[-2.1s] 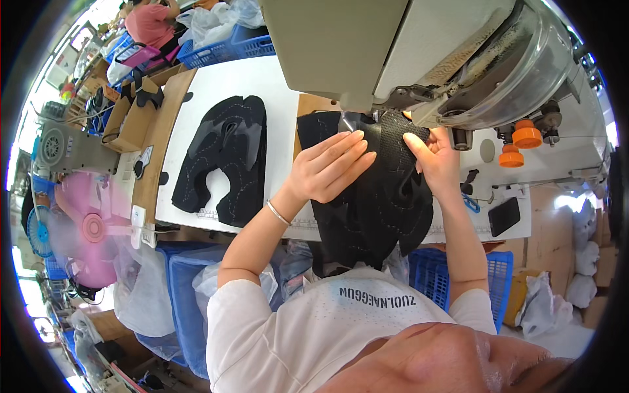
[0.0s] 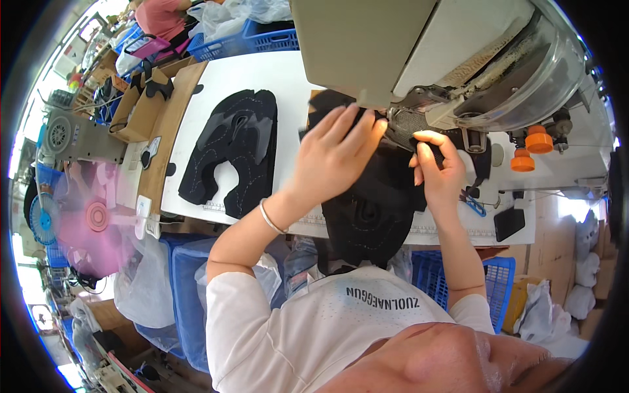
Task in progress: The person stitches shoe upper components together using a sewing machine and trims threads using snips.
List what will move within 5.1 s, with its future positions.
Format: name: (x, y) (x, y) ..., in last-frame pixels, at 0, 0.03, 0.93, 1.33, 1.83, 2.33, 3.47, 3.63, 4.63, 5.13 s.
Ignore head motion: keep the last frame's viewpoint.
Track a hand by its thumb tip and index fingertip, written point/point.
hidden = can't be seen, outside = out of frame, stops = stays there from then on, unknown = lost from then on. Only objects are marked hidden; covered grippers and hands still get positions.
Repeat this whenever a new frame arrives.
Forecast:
black mesh shoe upper: (403, 136) (403, 136) (390, 142) (394, 134) (389, 130) (395, 126) (399, 151) (398, 152) (394, 141) (393, 142)
left hand: (362, 141)/(379, 122) (361, 138)/(378, 120) (368, 161)/(386, 146) (372, 145)/(389, 129) (388, 162)/(400, 146) (388, 152)/(400, 139) (376, 152)/(391, 145) (370, 153)/(386, 150) (363, 130)/(373, 117) (372, 91)/(373, 86)
right hand: (420, 144)/(415, 132) (417, 147)/(413, 135) (414, 128)/(414, 118) (412, 122)/(421, 116) (421, 122)/(425, 116) (425, 125)/(427, 117) (410, 164)/(415, 141) (401, 172)/(408, 145) (395, 154)/(393, 142) (403, 142)/(400, 132)

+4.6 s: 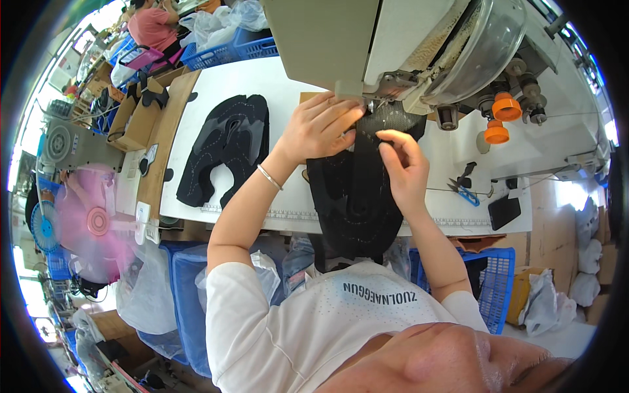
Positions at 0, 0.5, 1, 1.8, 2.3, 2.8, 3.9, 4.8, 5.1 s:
black mesh shoe upper: (378, 133) (378, 134) (212, 101) (228, 145) stops
black mesh shoe upper: (352, 201) (352, 201) (352, 201) (340, 162) (391, 167) (391, 161) (389, 160) (395, 146) (390, 133)
left hand: (350, 126)/(358, 113) (357, 89)/(358, 85) (156, 115)/(161, 100) (337, 171)/(327, 132) (357, 153)/(369, 141) (358, 143)/(372, 130) (359, 146)/(367, 137) (389, 167)/(388, 134) (380, 159)/(382, 131)
right hand: (382, 147)/(380, 135) (390, 135)/(386, 125) (408, 175)/(405, 167) (407, 167)/(407, 147) (398, 142)/(398, 118) (401, 135)/(403, 121) (402, 123)/(411, 127) (408, 123)/(413, 118) (409, 119)/(415, 120)

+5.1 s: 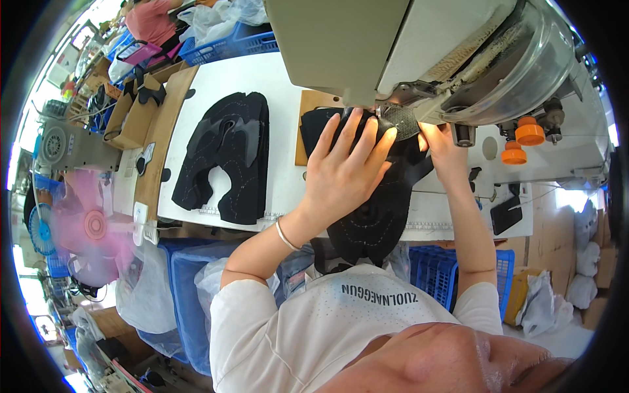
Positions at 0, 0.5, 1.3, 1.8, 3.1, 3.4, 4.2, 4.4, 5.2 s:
black mesh shoe upper: (398, 142) (395, 134) (379, 142) (386, 133) (388, 125) (396, 137) (386, 149) (386, 149) (379, 138)
left hand: (384, 164)/(388, 136) (357, 138)/(369, 119) (360, 171)/(372, 146) (364, 146)/(379, 130) (379, 150)/(395, 136) (375, 149)/(391, 139) (357, 151)/(370, 138) (357, 144)/(370, 131) (361, 78)/(364, 81)
right hand: (415, 123)/(421, 123) (408, 144)/(405, 132) (405, 131)/(403, 118) (413, 122)/(415, 117) (414, 125)/(422, 122) (413, 139)/(415, 125) (385, 178)/(390, 154) (386, 174)/(390, 152) (396, 141)/(397, 130)

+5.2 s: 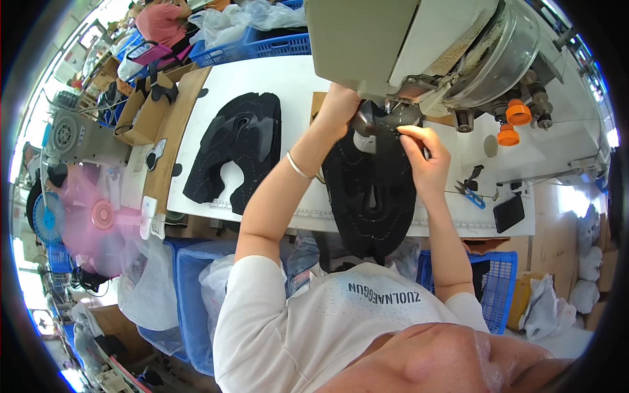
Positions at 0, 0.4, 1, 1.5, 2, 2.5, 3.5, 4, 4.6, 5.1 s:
black mesh shoe upper: (388, 136) (253, 116) (298, 132) (362, 186) (355, 178) (350, 175) (347, 174) (356, 170) (363, 172) (362, 174)
blue-handled thread snips: (471, 196) (471, 196) (471, 196) (471, 196) (467, 198) (402, 205) (379, 189) (386, 193) (388, 196) (390, 197)
left hand: (372, 80)/(374, 83) (216, 160)/(214, 133) (252, 169)/(245, 148) (357, 190)/(348, 151) (358, 193)/(351, 165) (358, 192)/(347, 167) (361, 196)/(354, 172) (364, 199)/(355, 178) (367, 201)/(361, 179) (368, 205)/(368, 187)
right hand: (404, 139)/(404, 128) (354, 182)/(368, 141) (353, 191)/(352, 162) (407, 199)/(408, 175) (468, 203)/(475, 193) (395, 208)/(405, 187) (380, 197)/(385, 181) (388, 201)/(391, 186) (393, 204)/(396, 188) (395, 206)/(398, 189)

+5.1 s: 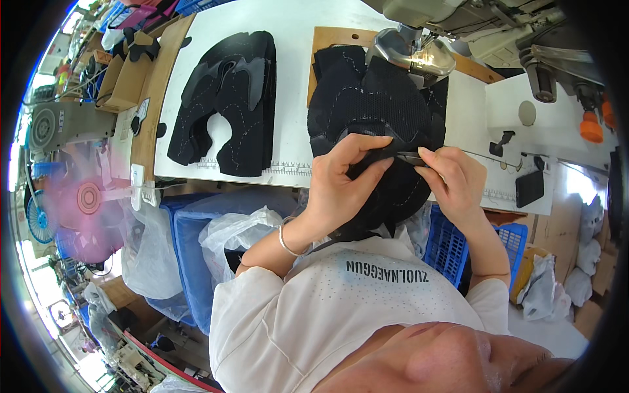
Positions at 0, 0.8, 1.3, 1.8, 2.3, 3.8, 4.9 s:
black mesh shoe upper: (377, 126) (388, 134) (387, 133) (384, 134) (385, 130) (218, 97) (225, 87)
black mesh shoe upper: (436, 103) (436, 103) (436, 103) (436, 103) (436, 103) (436, 103) (424, 121)
blue-handled thread snips: (411, 157) (413, 172) (410, 173) (405, 172) (402, 172) (504, 168) (504, 168)
left hand: (383, 164)/(384, 143) (385, 177)/(393, 157) (387, 177)/(396, 158) (387, 179)/(397, 159) (387, 175)/(396, 152) (271, 103)/(246, 68) (373, 84)/(379, 57)
right hand: (416, 168)/(423, 149) (423, 182)/(425, 162) (425, 182)/(425, 164) (425, 179)/(419, 164) (424, 179)/(418, 166) (456, 170)/(458, 149) (443, 95)/(444, 82)

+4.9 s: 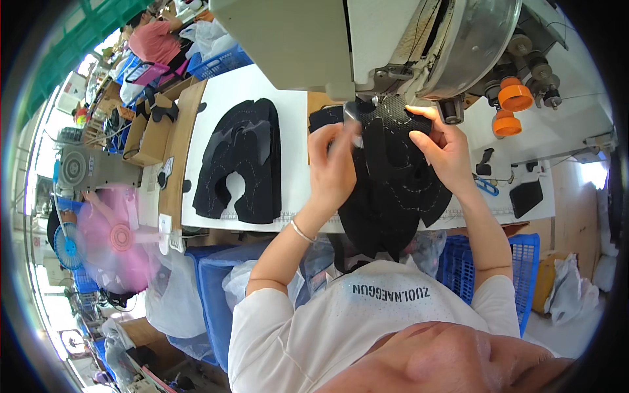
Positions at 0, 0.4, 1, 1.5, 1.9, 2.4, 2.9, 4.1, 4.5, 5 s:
black mesh shoe upper: (398, 162) (401, 166) (397, 163) (398, 164) (400, 161) (405, 160) (411, 155) (409, 140) (402, 129) (409, 119)
left hand: (353, 140)/(352, 117) (369, 146)/(379, 134) (370, 135)/(378, 123) (369, 133)/(379, 123) (368, 146)/(377, 134) (368, 154)/(376, 143) (369, 146)/(375, 136) (394, 158)/(392, 128) (369, 146)/(381, 123) (354, 121)/(362, 107)
right hand: (413, 136)/(414, 124) (414, 133)/(414, 124) (416, 124)/(416, 120) (415, 122)/(420, 122) (413, 127)/(417, 120) (413, 120)/(417, 122) (416, 108)/(427, 122) (420, 114)/(427, 103) (419, 115)/(423, 114) (406, 138)/(403, 125)

